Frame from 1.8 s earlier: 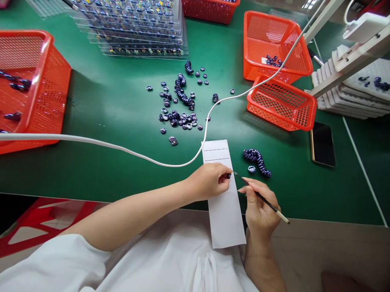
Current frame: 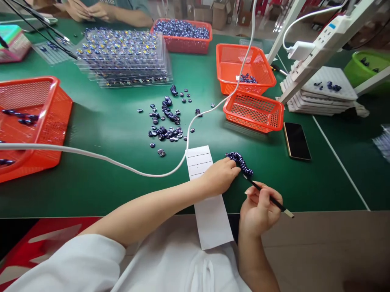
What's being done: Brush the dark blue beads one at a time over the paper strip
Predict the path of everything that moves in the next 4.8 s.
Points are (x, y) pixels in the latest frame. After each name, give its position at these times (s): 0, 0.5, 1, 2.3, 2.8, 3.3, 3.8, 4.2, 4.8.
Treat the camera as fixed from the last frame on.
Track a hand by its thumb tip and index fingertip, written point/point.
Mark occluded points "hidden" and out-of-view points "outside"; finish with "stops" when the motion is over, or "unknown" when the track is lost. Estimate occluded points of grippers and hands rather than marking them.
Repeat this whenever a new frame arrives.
black tweezers with pale end: (269, 197) (267, 196) (245, 185) (230, 179) (243, 187) (250, 188) (245, 190) (242, 191) (240, 191)
dark blue bead: hidden hidden hidden hidden (198, 179) (213, 179) stops
left hand: (234, 173)/(236, 174) (231, 181)/(233, 173) (193, 173)/(197, 174) (192, 179)/(200, 184) (197, 181)/(201, 180) (213, 183)/(216, 180) (209, 179)/(215, 171) stops
right hand: (265, 189)/(265, 191) (263, 189)/(262, 190) (233, 181)/(233, 180) (219, 176)/(222, 178) (234, 182)/(236, 183) (243, 183)/(244, 185) (233, 184)/(234, 184) (229, 185)/(231, 183) (228, 185)/(229, 183)

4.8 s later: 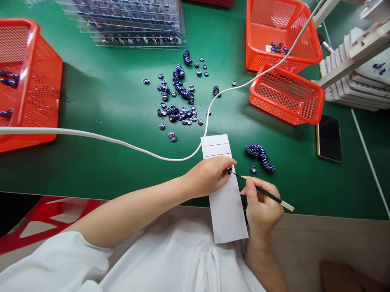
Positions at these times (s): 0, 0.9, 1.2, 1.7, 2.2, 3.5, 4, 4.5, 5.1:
black tweezers with pale end: (263, 191) (261, 193) (261, 191) (261, 191) (299, 201) (255, 179) (251, 177) (251, 177) (267, 188)
dark blue bead: (253, 170) (253, 170) (253, 170) (253, 170) (253, 170) hidden hidden hidden (213, 173)
left hand: (225, 172)/(236, 166) (224, 172)/(236, 165) (225, 173)/(236, 166) (226, 175)/(238, 166) (192, 141)/(199, 130) (206, 173)/(216, 173) (209, 178)/(216, 178) (209, 178)/(214, 178) (214, 175)/(219, 173)
right hand: (249, 183)/(250, 181) (246, 185)/(247, 182) (247, 183)/(246, 180) (247, 183)/(247, 179) (290, 190)/(289, 191) (242, 176)/(242, 175) (237, 173)/(239, 175) (236, 173)/(239, 174) (255, 182)/(256, 183)

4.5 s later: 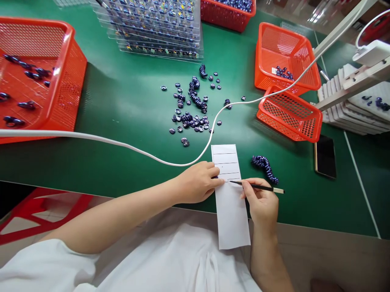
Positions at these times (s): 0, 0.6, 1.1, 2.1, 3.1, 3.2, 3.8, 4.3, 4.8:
black tweezers with pale end: (257, 186) (272, 198) (279, 200) (270, 197) (276, 206) (275, 205) (273, 205) (269, 208) (273, 205)
dark blue bead: hidden (223, 180) (239, 180) (241, 184) (240, 184) stops
left hand: (217, 184)/(221, 185) (223, 181)/(228, 180) (239, 184)/(240, 183) (243, 191)/(242, 184) (240, 191)/(240, 183) (240, 191)/(240, 182) (240, 190)/(241, 183) (240, 188)/(239, 182) (237, 187)/(239, 182)
right hand: (244, 181)/(245, 182) (261, 191)/(261, 192) (271, 193)/(271, 194) (263, 192)/(264, 190) (263, 196)/(264, 196) (261, 196)/(262, 196) (258, 196)/(260, 195) (252, 201)/(255, 197) (260, 198)/(263, 194)

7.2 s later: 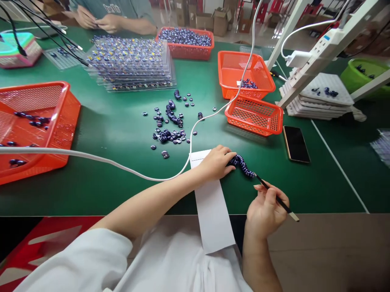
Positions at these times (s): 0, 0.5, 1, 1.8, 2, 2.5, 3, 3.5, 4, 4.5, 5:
black tweezers with pale end: (276, 197) (270, 192) (267, 191) (267, 190) (265, 190) (242, 189) (229, 184) (230, 184) (242, 191) (239, 190) (239, 190)
dark blue bead: hidden hidden hidden hidden hidden (202, 170) (201, 178) (201, 178) (199, 176) (202, 176) (205, 176)
left hand: (234, 167)/(237, 156) (221, 175)/(232, 165) (227, 174)/(237, 162) (231, 178)/(234, 178) (227, 176)/(234, 175) (203, 173)/(205, 172) (201, 180)/(202, 181) (202, 180)/(202, 181) (201, 178)/(205, 177) (201, 192)/(209, 190) (202, 192)/(209, 190)
right hand: (273, 189)/(273, 190) (266, 185)/(265, 185) (261, 184)/(261, 184) (263, 183)/(262, 184) (262, 183)/(261, 185) (230, 184)/(230, 184) (219, 182)/(220, 183) (219, 182)/(221, 183) (228, 185)/(229, 186) stops

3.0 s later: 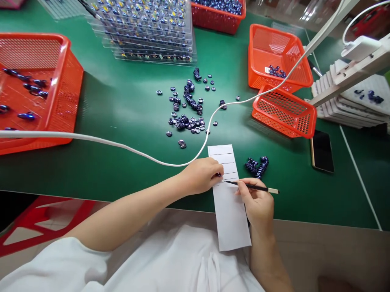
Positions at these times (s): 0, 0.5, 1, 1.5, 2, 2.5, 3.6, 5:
black tweezers with pale end: (251, 187) (253, 187) (266, 196) (260, 194) (262, 194) (275, 195) (266, 198) (267, 196)
dark blue bead: (219, 174) (219, 174) (218, 173) (222, 174) (225, 174) (229, 175) (231, 179) (231, 179)
left hand: (219, 177)/(220, 178) (219, 177)/(219, 178) (221, 175)/(224, 175) (218, 189)/(225, 188) (219, 189)/(226, 187) (233, 182)/(237, 176) (234, 186)/(235, 178) (233, 186)/(236, 178)
right hand: (240, 182)/(240, 183) (241, 183)/(241, 183) (251, 188)/(249, 188) (247, 188)/(246, 188) (249, 190)/(248, 189) (267, 188)/(266, 189) (252, 191)/(253, 188) (254, 188)/(253, 187)

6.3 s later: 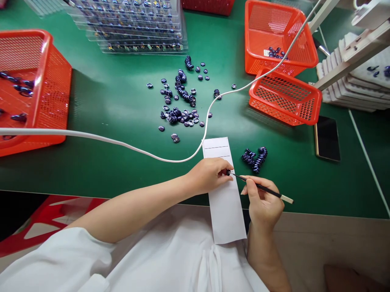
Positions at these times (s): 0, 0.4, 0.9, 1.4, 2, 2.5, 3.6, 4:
black tweezers with pale end: (262, 187) (262, 188) (258, 194) (260, 192) (260, 190) (265, 188) (295, 195) (295, 195)
left hand: (229, 178)/(232, 172) (229, 178)/(232, 172) (229, 177)/(231, 172) (229, 177)/(232, 173) (228, 177)/(232, 172) (229, 175)/(231, 170) (239, 163)/(242, 159) (241, 163)/(240, 162)
right hand: (249, 180)/(249, 179) (248, 181)/(249, 179) (242, 188)/(243, 184) (246, 186)/(247, 182) (247, 184)/(247, 180) (251, 182)/(250, 180) (284, 183)/(283, 185) (285, 184)/(284, 185)

